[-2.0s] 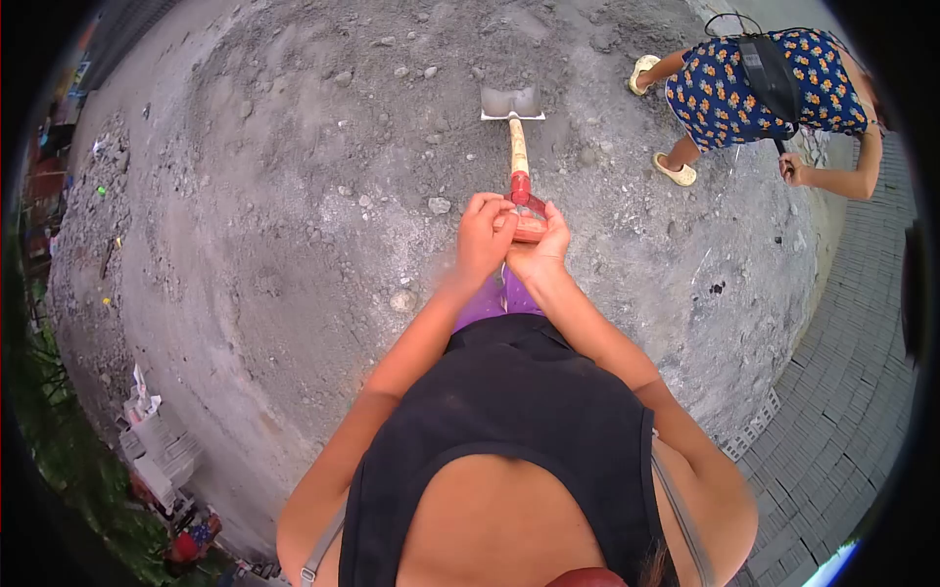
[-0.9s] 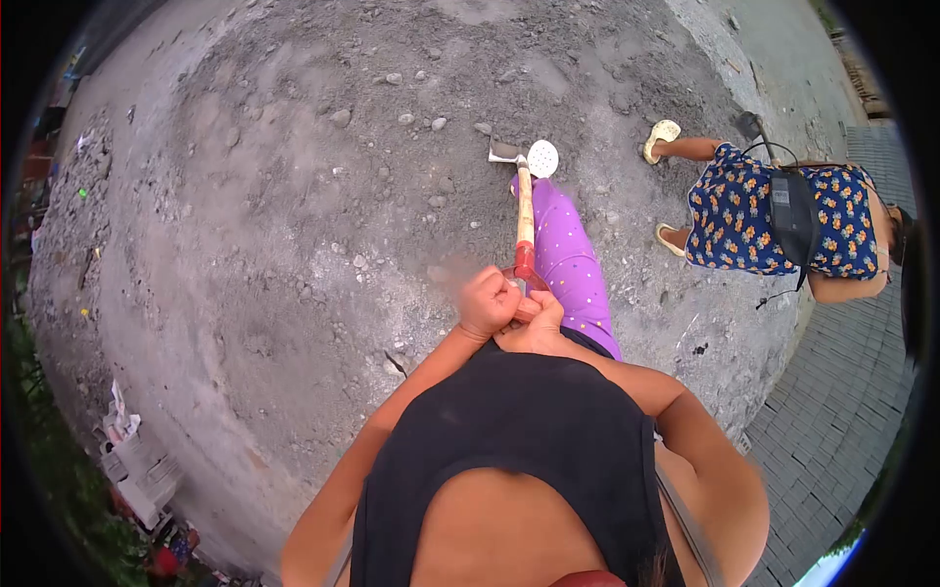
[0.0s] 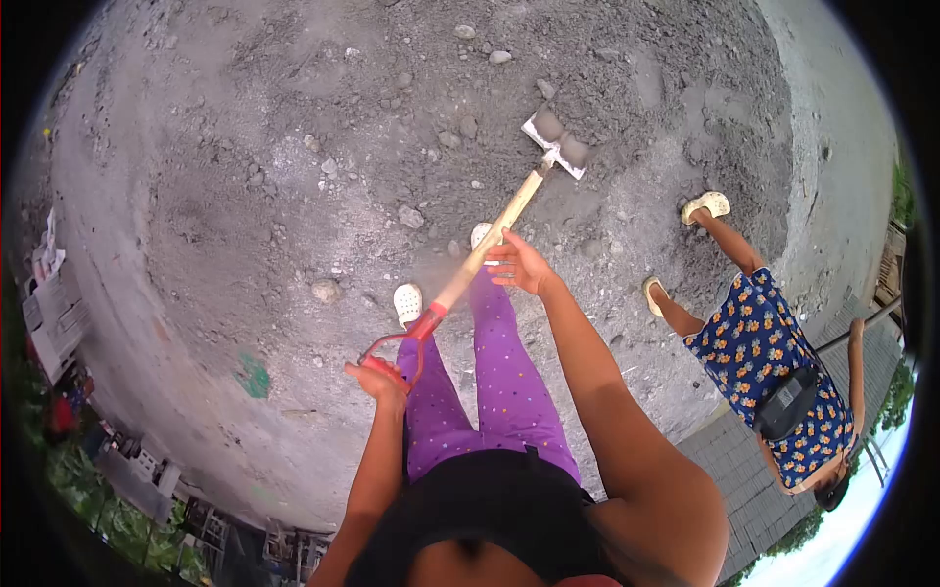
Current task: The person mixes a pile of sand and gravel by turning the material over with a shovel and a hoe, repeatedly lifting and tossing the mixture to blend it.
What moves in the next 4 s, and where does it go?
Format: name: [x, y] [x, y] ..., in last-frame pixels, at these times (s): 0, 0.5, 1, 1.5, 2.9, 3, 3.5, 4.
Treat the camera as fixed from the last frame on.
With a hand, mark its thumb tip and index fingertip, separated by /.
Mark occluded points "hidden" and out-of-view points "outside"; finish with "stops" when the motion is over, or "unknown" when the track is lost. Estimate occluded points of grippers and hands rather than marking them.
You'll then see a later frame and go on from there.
shovel with wooden shaft and red D-handle: [495, 238] [486, 263] [392, 363] [304, 370] [545, 196] [539, 196] [454, 285] [353, 379]
left hand: [344, 360]/[375, 359] [363, 373]/[386, 373] [333, 471]/[353, 471] [356, 489]/[367, 479] [405, 306]/[422, 303] [405, 302]/[415, 303] [339, 374]/[345, 376] [383, 499]/[396, 500]
right hand: [507, 225]/[491, 247] [503, 209]/[508, 216] [379, 338]/[385, 342] [271, 400]/[274, 393] [559, 149]/[563, 154] [552, 156]/[557, 159] [469, 246]/[472, 250] [325, 401]/[332, 391]

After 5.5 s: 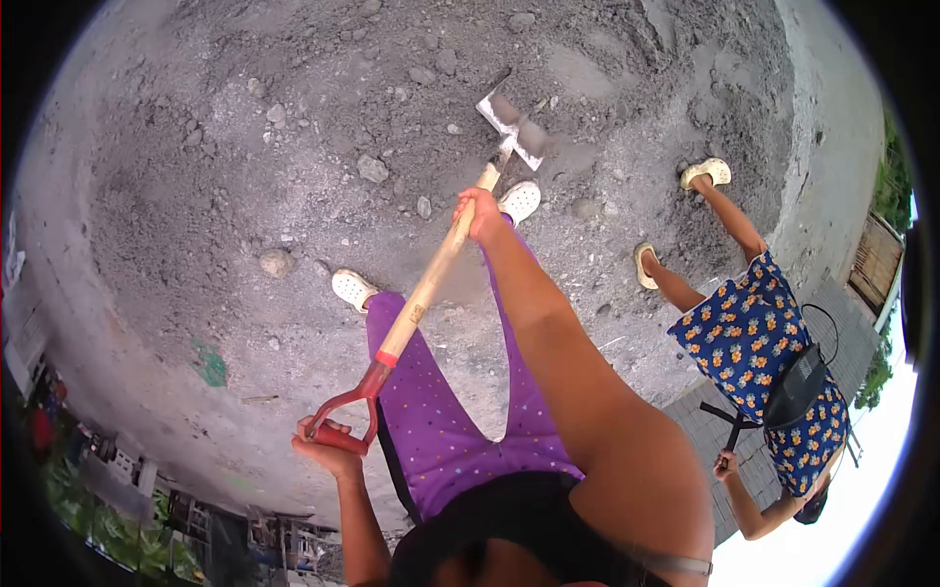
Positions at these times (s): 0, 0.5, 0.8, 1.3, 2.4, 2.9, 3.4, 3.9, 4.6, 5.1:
shovel with wooden shaft and red D-handle: [452, 245] [404, 329] [344, 360] [311, 366] [431, 277] [397, 331] [295, 369] [323, 369] [374, 395] [498, 259]
left hand: [294, 428]/[318, 418] [305, 444]/[319, 446] [349, 487]/[367, 486] [299, 497]/[312, 491] [320, 481]/[349, 473] [314, 451]/[321, 441] [355, 483]/[374, 481] [308, 488]/[324, 485] [309, 577]/[336, 572] [367, 464]/[398, 457]
right hand: [459, 188]/[465, 193] [407, 283]/[410, 288] [305, 376]/[313, 370] [276, 360]/[282, 361] [428, 234]/[433, 237] [419, 263]/[423, 262] [243, 402]/[244, 388] [288, 338]/[297, 342] [358, 388]/[363, 391] [489, 231]/[494, 233]

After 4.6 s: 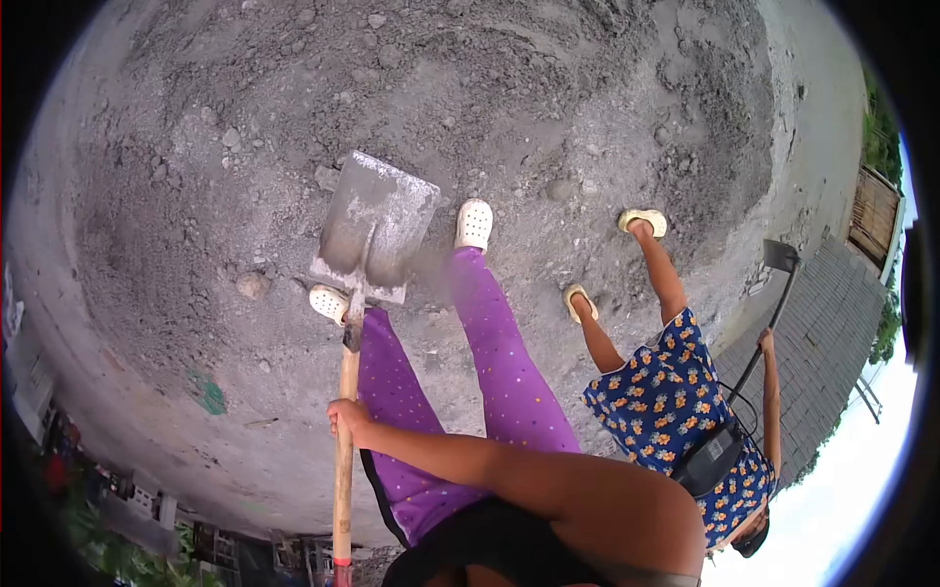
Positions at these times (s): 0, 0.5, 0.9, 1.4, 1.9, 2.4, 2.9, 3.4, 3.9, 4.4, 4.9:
shovel with wooden shaft and red D-handle: [347, 411] [453, 256] [439, 291] [285, 356] [271, 371] [352, 353] [417, 385] [396, 313] [375, 354] [459, 420] [427, 354]
left hand: outside [336, 483]/[368, 474] [335, 455]/[356, 454] [380, 479]/[395, 481] [314, 491]/[339, 496] [361, 477]/[378, 481] [335, 297]/[355, 299] [356, 240]/[386, 260] [347, 294]/[363, 313] [446, 396]/[462, 409] [415, 315]/[423, 327]
right hand: [326, 406]/[332, 408] [442, 227]/[448, 228] [419, 267]/[425, 266] [245, 411]/[251, 394] [237, 387]/[246, 370] [391, 445]/[371, 435] [462, 480]/[452, 485] [484, 443]/[469, 445] [478, 459]/[469, 464] [494, 552]/[485, 552] [512, 489]/[502, 490]

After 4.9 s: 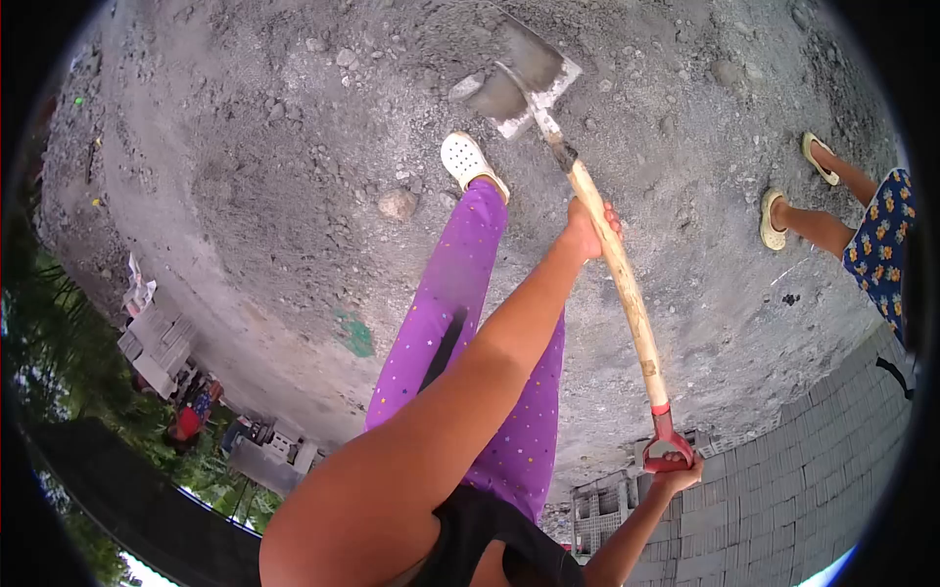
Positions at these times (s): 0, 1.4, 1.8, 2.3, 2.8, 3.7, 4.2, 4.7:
shovel with wooden shaft and red D-handle: [611, 247] [613, 171] [422, 305] [622, 341] [545, 172] [456, 287] [622, 329] [477, 144]
left hand: [593, 192]/[603, 204] [581, 119]/[593, 127] [385, 245]/[387, 275] [604, 289]/[624, 308] [517, 132]/[536, 134] [421, 239]/[426, 247] [585, 248]/[613, 266] [446, 88]/[453, 91]
right hand: [696, 453]/[684, 453] [728, 438]/[715, 439] [663, 431]/[649, 428] [643, 529]/[627, 527] [675, 442]/[656, 444] [669, 429]/[652, 437] [627, 545]/[611, 543] [658, 404]/[637, 406]

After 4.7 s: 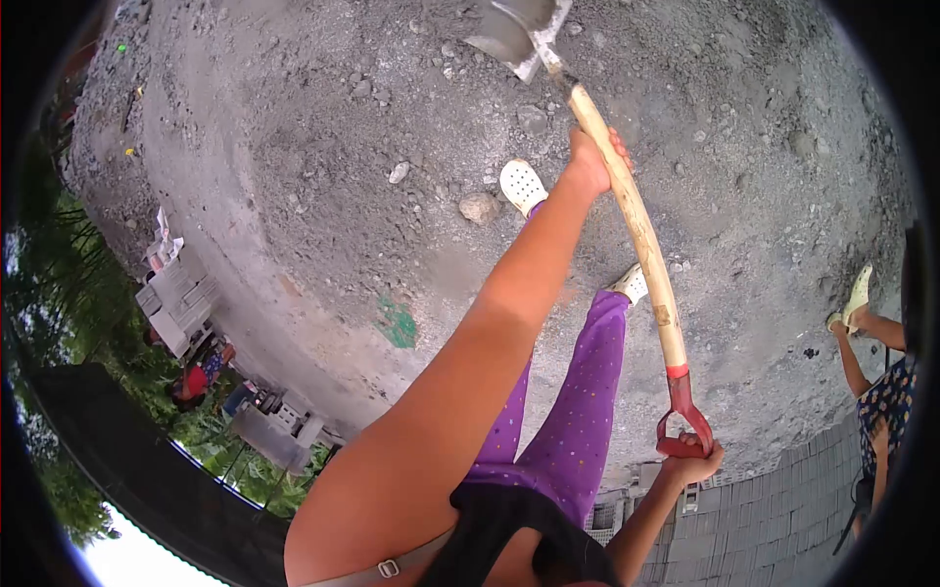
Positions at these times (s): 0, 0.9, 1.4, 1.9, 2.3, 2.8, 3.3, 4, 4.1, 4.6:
shovel with wooden shaft and red D-handle: [624, 191] [564, 143] [530, 120] [408, 258] [604, 268] [658, 442] [707, 296] [606, 368] [633, 365] [683, 298]

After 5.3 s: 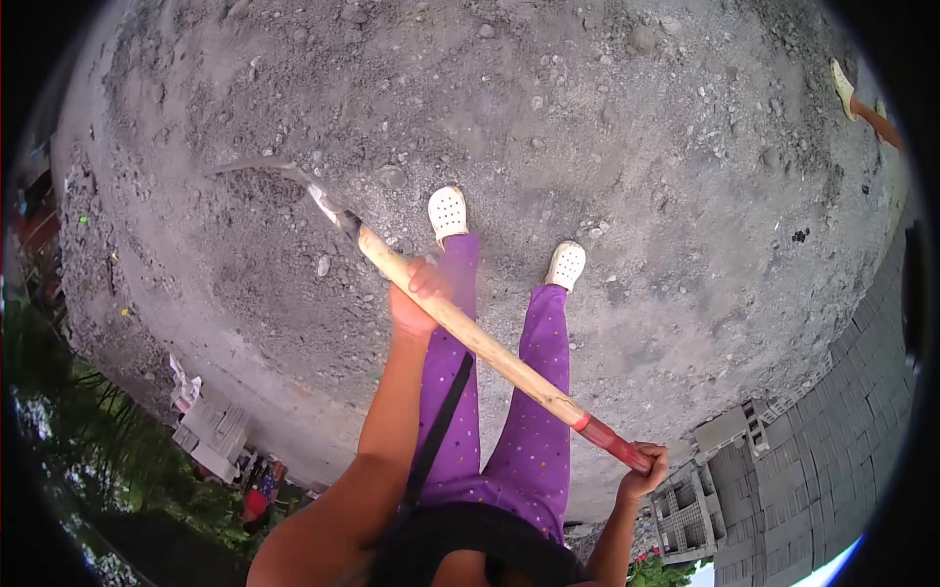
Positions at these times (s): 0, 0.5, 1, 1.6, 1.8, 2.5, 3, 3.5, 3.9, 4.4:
shovel with wooden shaft and red D-handle: [448, 316] [524, 320] [627, 351] [313, 292] [364, 358] [444, 380] [312, 434] [176, 577] hidden hidden
left hand: [410, 258]/[411, 271] [493, 277]/[512, 288] [590, 303]/[621, 318] [274, 232]/[272, 240] [321, 309]/[321, 317] [417, 331]/[424, 336] [295, 354]/[297, 363] [206, 289]/[202, 314] [128, 280]/[153, 301] unknown
right hand: [665, 451]/[647, 447] [652, 486]/[638, 492] [655, 535]/[642, 536] [542, 413]/[534, 413] [577, 444]/[575, 441] [623, 499]/[622, 488] [583, 580]/[594, 560] unknown

